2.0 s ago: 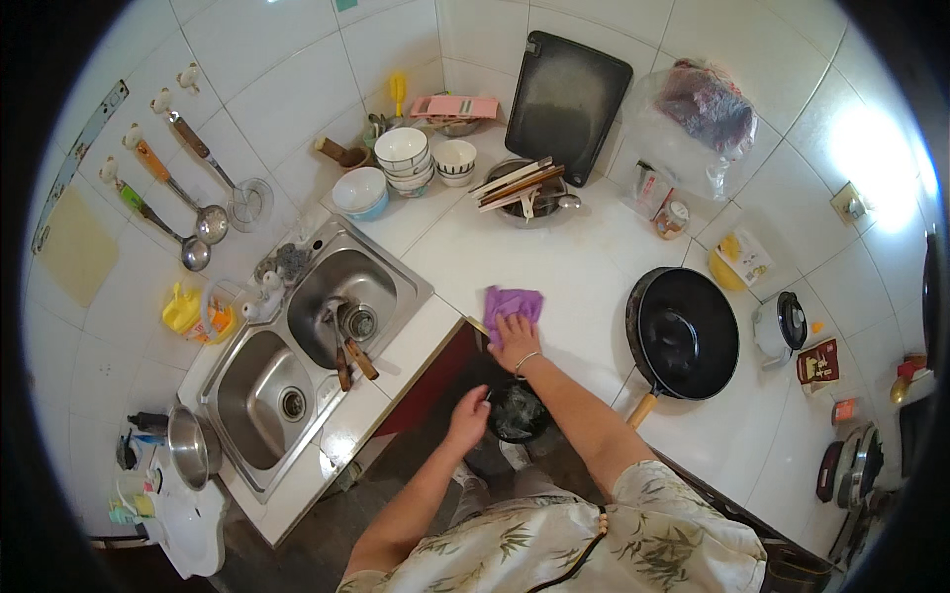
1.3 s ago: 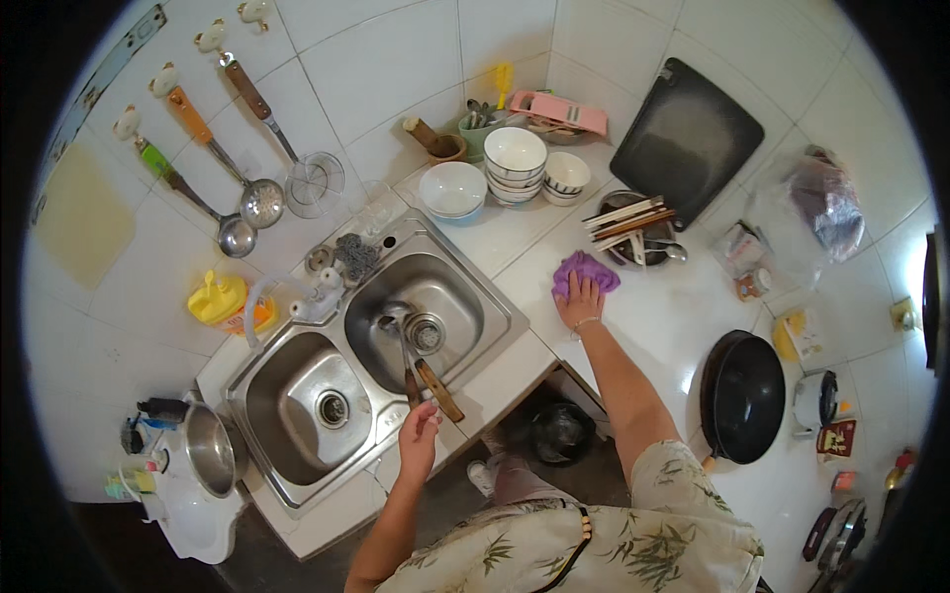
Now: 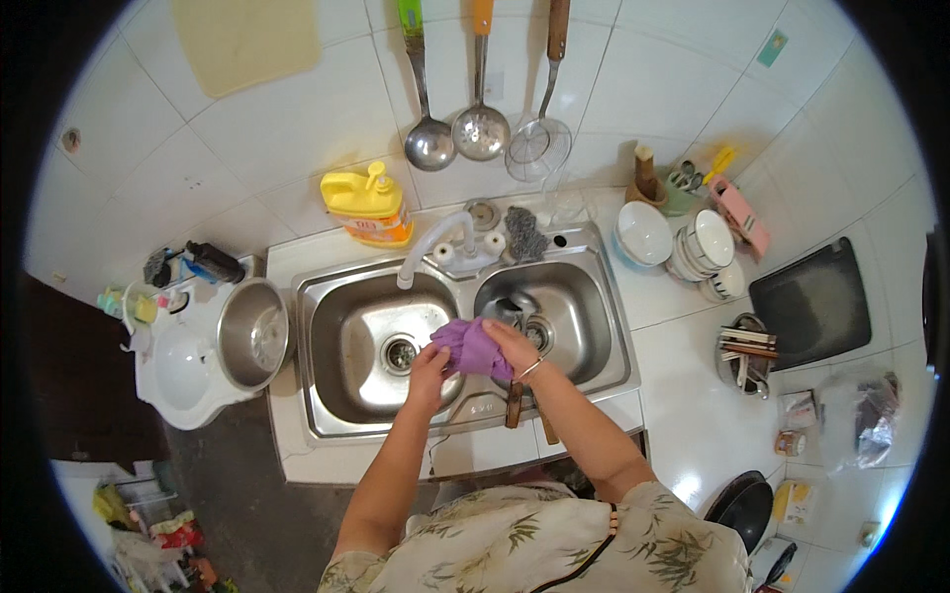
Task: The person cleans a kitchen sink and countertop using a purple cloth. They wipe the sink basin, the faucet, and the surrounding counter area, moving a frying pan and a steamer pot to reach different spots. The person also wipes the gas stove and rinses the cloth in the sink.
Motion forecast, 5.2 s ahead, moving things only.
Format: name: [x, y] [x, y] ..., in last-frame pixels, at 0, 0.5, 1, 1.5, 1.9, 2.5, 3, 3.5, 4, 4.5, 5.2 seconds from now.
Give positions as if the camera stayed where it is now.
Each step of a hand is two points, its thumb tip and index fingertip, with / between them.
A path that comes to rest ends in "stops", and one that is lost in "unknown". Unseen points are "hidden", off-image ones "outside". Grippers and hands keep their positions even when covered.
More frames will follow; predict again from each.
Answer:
purple cloth: [472, 348] [440, 338] [447, 336] [450, 335] [451, 333] [470, 320] [538, 228] [539, 212] [535, 211] [535, 211] [466, 220]
clear glass cup: [563, 200] [563, 200] [565, 208] [598, 211] [602, 202] stops
gray steel wool scrubber: [522, 233] [522, 233] [522, 233] [522, 233] [518, 232] [579, 241] stops
round metal sink strainer: [482, 215] [482, 215] [482, 215] [482, 215] [482, 215] [482, 215] [482, 215] [482, 215] [473, 216] [494, 210] [547, 208]
left hand: [444, 347]/[448, 340] [405, 328]/[422, 315] [405, 336]/[421, 324] [408, 336]/[426, 325] [416, 331]/[432, 319] [445, 319]/[462, 308] [509, 220]/[523, 212] [464, 300]/[469, 295] [442, 306]/[447, 302] [479, 294]/[482, 283] [499, 233]/[485, 223]
right hand: [485, 321]/[471, 324] [546, 264]/[546, 263] [556, 217]/[551, 225] [591, 219]/[589, 223] [522, 257]/[537, 223] [590, 264]/[596, 244] [556, 249]/[550, 241] [535, 232]/[536, 215] [479, 223]/[480, 223] [495, 219]/[496, 213] [552, 211]/[555, 210]

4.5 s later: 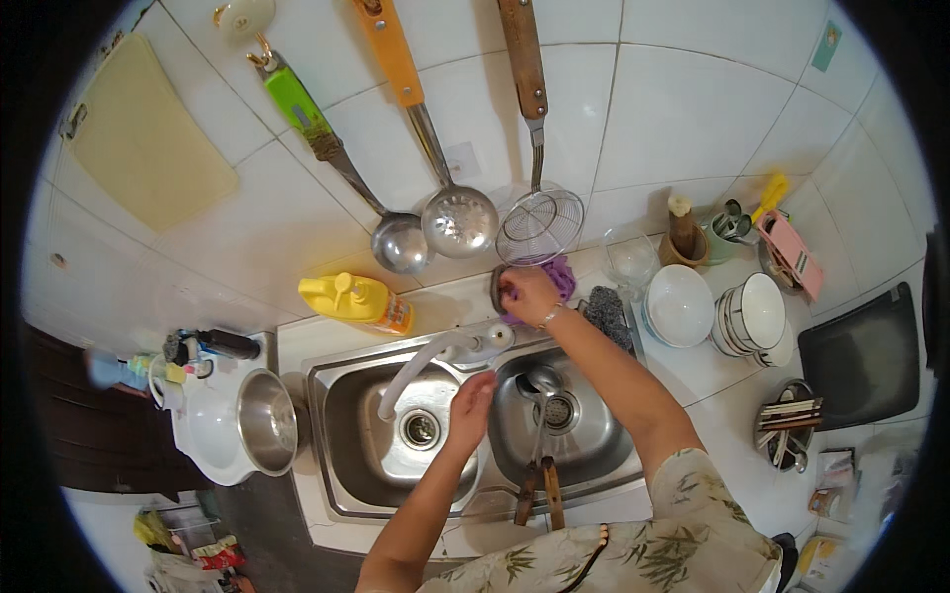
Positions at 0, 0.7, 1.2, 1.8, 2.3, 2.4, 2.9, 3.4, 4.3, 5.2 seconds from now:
purple cloth: [552, 279] [476, 292] [451, 302] [451, 302] [451, 302] [451, 302] [451, 302] [452, 297] [374, 318] [374, 318]
round metal sink strainer: [500, 289] [566, 276] stops
yellow dish soap bottle: [356, 302] [356, 302] [356, 302] [356, 302] [369, 302] [367, 303] [299, 315] [289, 322] [271, 323] [245, 342]
left hand: [488, 389]/[492, 375] [513, 305]/[499, 291] [486, 411]/[493, 389] [385, 372]/[381, 357] [329, 292]/[335, 269] [327, 291]/[335, 270] [264, 302]/[272, 283] [257, 317]/[259, 295] [238, 324]/[241, 302] [221, 340]/[220, 320]
right hand: [503, 297]/[505, 289] [572, 277]/[576, 275] [528, 288]/[527, 282] [501, 290]/[489, 282] [555, 337]/[550, 329] [552, 350]/[547, 342] [474, 417]/[474, 408] [440, 337]/[436, 315] [391, 339]/[386, 317] [392, 403]/[393, 379]

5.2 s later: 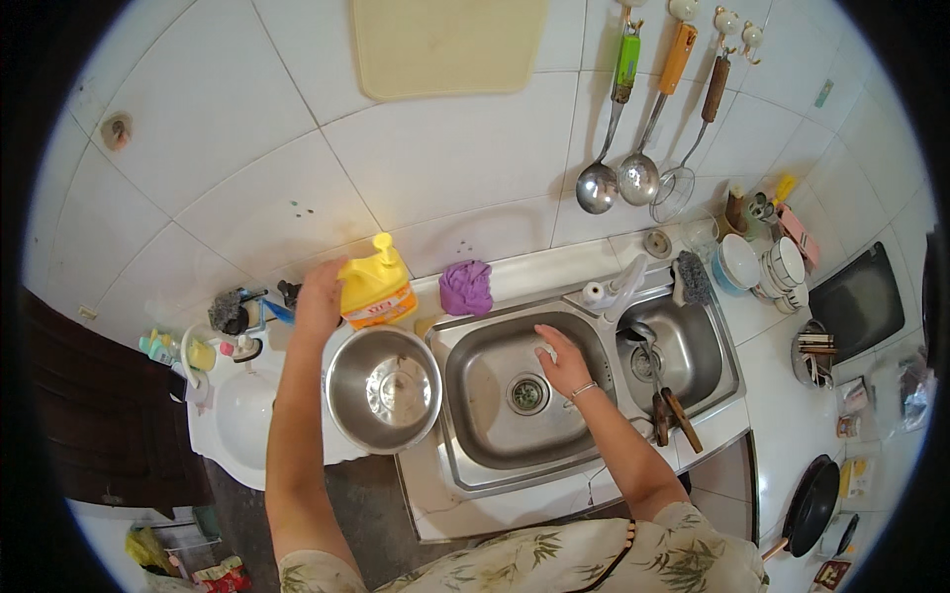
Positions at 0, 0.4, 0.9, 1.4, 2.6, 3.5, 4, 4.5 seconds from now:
purple cloth: [465, 288] [465, 288] [465, 288] [462, 289] [398, 302] [415, 437] stops
yellow dish soap bottle: [376, 288] [388, 291] [424, 265] [516, 247] [505, 248] stops
stainless steel basin: [383, 388] [383, 388] [383, 388] [383, 388] [368, 398] [360, 355] [388, 322] [386, 328]
left hand: [339, 284]/[343, 260] [327, 303]/[321, 277] [341, 320]/[337, 301] [491, 304]/[481, 280] [324, 416]/[323, 403] [328, 390]/[327, 385] [356, 357]/[353, 357] [453, 445]/[433, 421]
right hand: [540, 350]/[540, 326] [441, 276]/[443, 250] [450, 222]/[452, 223] [544, 215]/[548, 210] [490, 316]/[495, 290] [452, 454]/[430, 437] [539, 392]/[536, 373] [505, 418]/[497, 411]

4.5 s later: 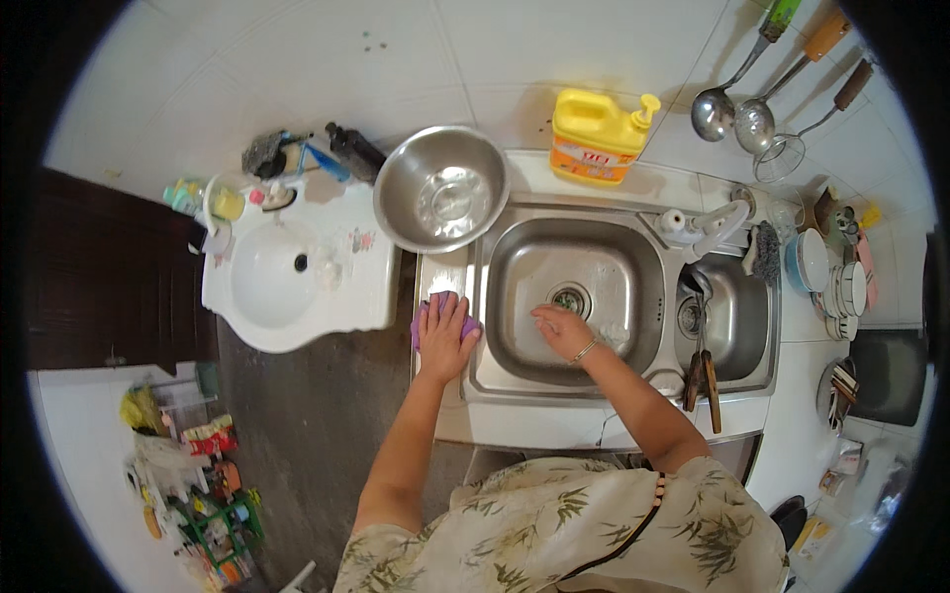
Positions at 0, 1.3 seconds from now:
purple cloth: [442, 322] [569, 318]
left hand: [478, 337]/[464, 306] [572, 317]/[566, 297]
right hand: [541, 323]/[534, 313] [673, 271]/[674, 258]

